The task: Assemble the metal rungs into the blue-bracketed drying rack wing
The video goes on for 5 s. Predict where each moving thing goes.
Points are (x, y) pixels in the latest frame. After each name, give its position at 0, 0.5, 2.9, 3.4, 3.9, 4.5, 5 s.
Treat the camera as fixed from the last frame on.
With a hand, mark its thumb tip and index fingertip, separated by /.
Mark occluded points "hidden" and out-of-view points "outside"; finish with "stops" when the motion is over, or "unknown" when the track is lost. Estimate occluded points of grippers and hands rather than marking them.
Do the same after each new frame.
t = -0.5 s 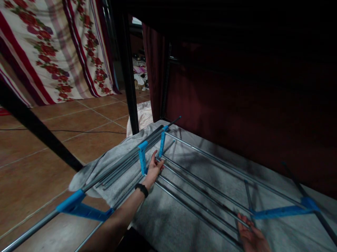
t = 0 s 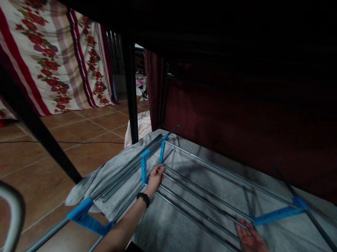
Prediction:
silver metal rung: (197, 197) (198, 196) (197, 190) (198, 190) (196, 190) (200, 197) (200, 196)
right hand: (249, 227)/(252, 226) (247, 222)/(249, 224) (252, 218)/(254, 227) (250, 217)/(254, 227) (250, 219)/(254, 227) (249, 223)/(251, 226) (250, 223)/(251, 225)

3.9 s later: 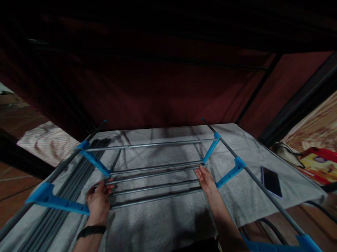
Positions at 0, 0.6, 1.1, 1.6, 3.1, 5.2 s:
silver metal rung: (158, 174) (162, 178) (161, 178) (162, 178) (163, 177) (166, 176)

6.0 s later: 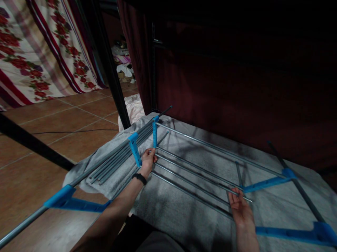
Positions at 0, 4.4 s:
silver metal rung: (194, 174) (187, 168)

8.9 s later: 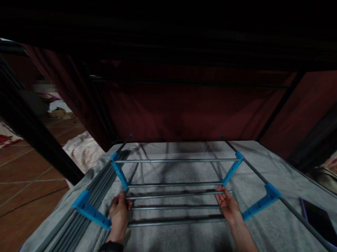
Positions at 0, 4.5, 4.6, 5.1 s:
right hand: (223, 189)/(223, 189) (225, 196)/(230, 194) stops

